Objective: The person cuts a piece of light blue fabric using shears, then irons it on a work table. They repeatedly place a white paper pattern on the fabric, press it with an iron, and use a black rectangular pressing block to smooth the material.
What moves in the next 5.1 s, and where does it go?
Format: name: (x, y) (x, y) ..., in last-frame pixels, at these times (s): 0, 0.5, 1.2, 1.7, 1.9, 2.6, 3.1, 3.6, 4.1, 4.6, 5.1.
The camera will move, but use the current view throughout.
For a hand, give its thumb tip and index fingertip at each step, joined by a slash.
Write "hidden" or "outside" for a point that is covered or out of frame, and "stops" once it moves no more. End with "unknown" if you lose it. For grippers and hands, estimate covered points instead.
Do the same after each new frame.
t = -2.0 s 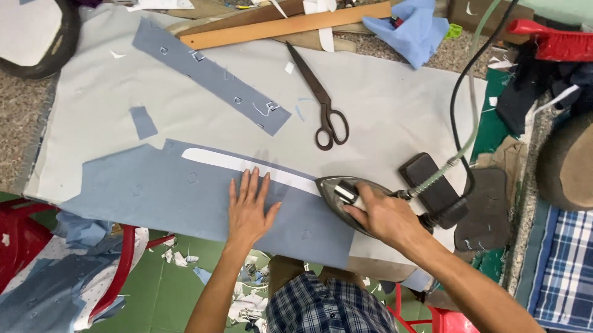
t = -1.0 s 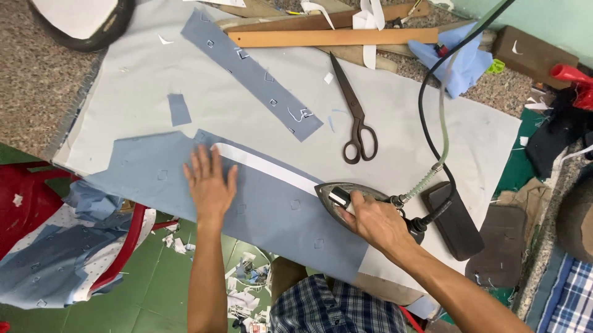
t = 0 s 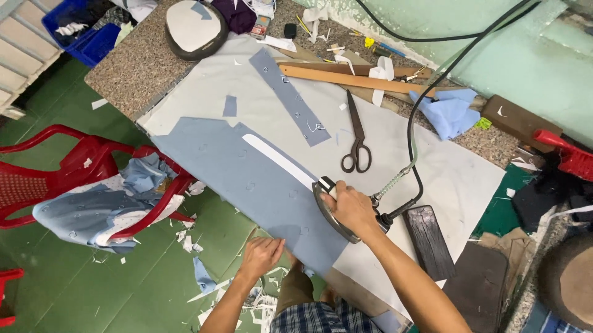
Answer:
steam iron: (345, 211) (343, 205) (342, 197) (335, 192) (326, 185) (313, 169) (318, 172) (319, 175) (320, 175) (319, 166) (313, 178)
left hand: (283, 241)/(277, 249) (277, 195)/(275, 187) (272, 168)/(274, 144) (273, 167)/(274, 144) (273, 168)/(274, 145) (318, 134)/(316, 126) (337, 135)/(335, 136) (338, 128)/(346, 128) (346, 118)/(343, 106) (277, 99)/(275, 101) (202, 184)/(206, 169)
right hand: (324, 194)/(341, 196) (374, 241)/(352, 207) (326, 198)/(341, 193) (321, 194)/(335, 188) (311, 186)/(325, 182) (293, 169)/(308, 166) (292, 171)/(308, 169) (290, 171)/(307, 172) (290, 170)/(307, 171) (291, 162)/(306, 168) (312, 201)/(312, 170)

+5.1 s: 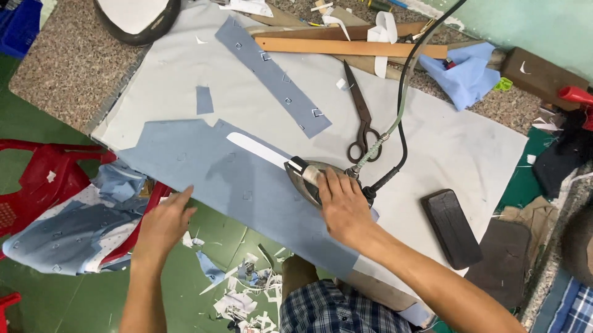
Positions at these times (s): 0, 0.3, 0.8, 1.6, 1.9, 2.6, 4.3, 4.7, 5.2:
steam iron: (322, 185) (328, 183) (329, 182) (327, 180) (324, 190) (322, 191) (361, 217) (360, 216) (356, 215)
black rectangular pressing block: (451, 228) (451, 228) (451, 228) (451, 228) (451, 228) (451, 234) (426, 312) (412, 280) (410, 273)
left hand: (192, 211)/(192, 190) (280, 115)/(281, 104) (342, 93)/(337, 83) (173, 218)/(171, 210) (358, 281)/(349, 283) (448, 253)/(451, 235) outside (427, 312)/(411, 296) (411, 285)/(428, 268)
right hand: (325, 211)/(321, 177) (324, 198)/(319, 175) (297, 184)/(316, 180) (300, 180)/(314, 173) (300, 180)/(311, 174) (298, 184)/(314, 181) (338, 211)/(352, 205) (356, 231)/(357, 199) (340, 211)/(348, 196)

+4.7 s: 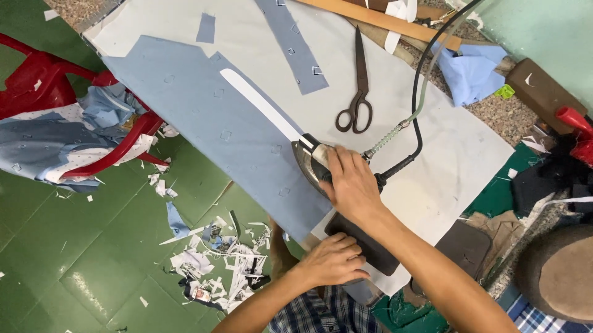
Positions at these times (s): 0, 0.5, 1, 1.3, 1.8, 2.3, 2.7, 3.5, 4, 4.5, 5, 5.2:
steam iron: (329, 169) (326, 170) (324, 167) (325, 167) (314, 155) (289, 124) (289, 119) (294, 122) (291, 110) (283, 103) (266, 87) (264, 86)
black rectangular pressing block: (363, 244) (365, 242) (362, 241) (361, 242) (357, 232) (345, 211) (338, 206) (344, 187) stops
left hand: (369, 277)/(358, 260) (362, 257)/(382, 238) (357, 256)/(379, 237) (360, 258)/(378, 237) (348, 247)/(373, 228) (341, 219)/(358, 209) (341, 216)/(348, 205) (323, 220)/(325, 205) (232, 97)/(235, 72) (235, 100)/(239, 73) (225, 90)/(226, 63) (219, 86)/(220, 58)
right hand: (321, 185)/(331, 151) (311, 161)/(324, 152) (305, 157)/(327, 157) (305, 156)/(327, 157) (293, 145)/(318, 144) (266, 114)/(287, 116) (267, 111)/(287, 114) (270, 116)/(294, 119) (268, 109)/(287, 109) (260, 104)/(280, 101) (245, 86)/(265, 88) (244, 84)/(265, 86)

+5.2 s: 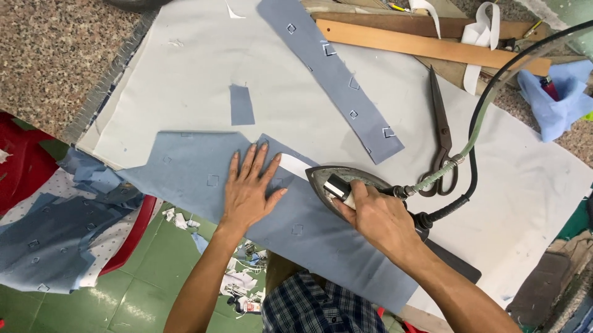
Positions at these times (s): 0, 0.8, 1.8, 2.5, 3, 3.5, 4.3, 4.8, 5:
steam iron: (361, 197) (316, 176) (318, 186) (317, 191) (317, 193) (314, 188) (287, 170) stops
black rectangular pressing block: (447, 259) hidden (421, 263) (382, 254) (382, 249) (379, 233) (362, 212) (358, 212) (357, 213)
left hand: (288, 188)/(281, 154) (266, 179)/(254, 148) (436, 265)/(428, 252) (389, 252)/(364, 242) (392, 249)/(357, 208) (417, 270)/(412, 243) (372, 233)/(385, 212) (370, 238)/(388, 214) (373, 241)/(385, 215)
right hand: (338, 203)/(356, 190) (291, 182)/(313, 168) (286, 185)/(305, 171) (288, 186)/(308, 176) (288, 187)/(307, 177) (284, 180)/(308, 169) (297, 198)/(282, 152) (259, 168)/(267, 138) (254, 167)/(273, 148)

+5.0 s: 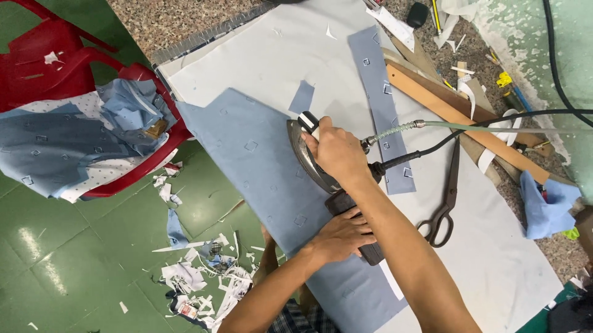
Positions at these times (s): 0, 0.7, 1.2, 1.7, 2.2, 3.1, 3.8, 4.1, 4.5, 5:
steam iron: (326, 154) (326, 152) (326, 152) (328, 149) (350, 131) (375, 208) (405, 266) (417, 279) (411, 280) (403, 279)
black rectangular pressing block: (358, 228) (357, 227) (357, 226) (349, 224) (347, 218) (306, 130) (336, 179) (344, 190) (336, 175) (328, 161)
left hand: (363, 257)/(383, 237) (364, 259)/(380, 237) (362, 257)/(381, 237) (364, 251)/(366, 242) (357, 233)/(362, 231) (296, 151)/(329, 137) (325, 200)/(359, 185) (333, 211)/(366, 195) (322, 193)/(358, 178) (317, 182)/(351, 166)
right hand: (305, 138)/(323, 132) (305, 135)/(323, 137) (304, 135)/(323, 136) (309, 136)/(326, 137) (318, 126)/(340, 122) (346, 197)/(364, 198) (382, 249)/(396, 252) (392, 266)/(410, 254) (410, 296)/(420, 274) (387, 269)/(402, 259)

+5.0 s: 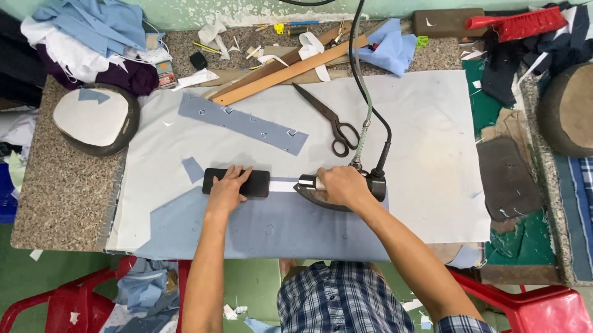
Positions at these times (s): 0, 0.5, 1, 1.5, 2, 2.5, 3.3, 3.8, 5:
steam iron: (337, 190) (336, 187) (338, 187) (351, 185) (379, 183) (377, 189) (373, 191) stops
black rectangular pressing block: (235, 182) (260, 186) (260, 186) (268, 185) (296, 185) (295, 187) (291, 189) stops
left hand: (245, 200)/(252, 169) (269, 204)/(275, 173) (268, 203)/(273, 171) (278, 203)/(283, 170) (304, 204)/(309, 171) (302, 206)/(308, 172) (297, 211)/(304, 172) stops
right hand: (320, 196)/(325, 181) (320, 194)/(323, 180) (320, 193)/(324, 180) (333, 193)/(338, 183) (362, 195)/(367, 186) (362, 187)/(364, 183) (362, 188)/(363, 189) stops

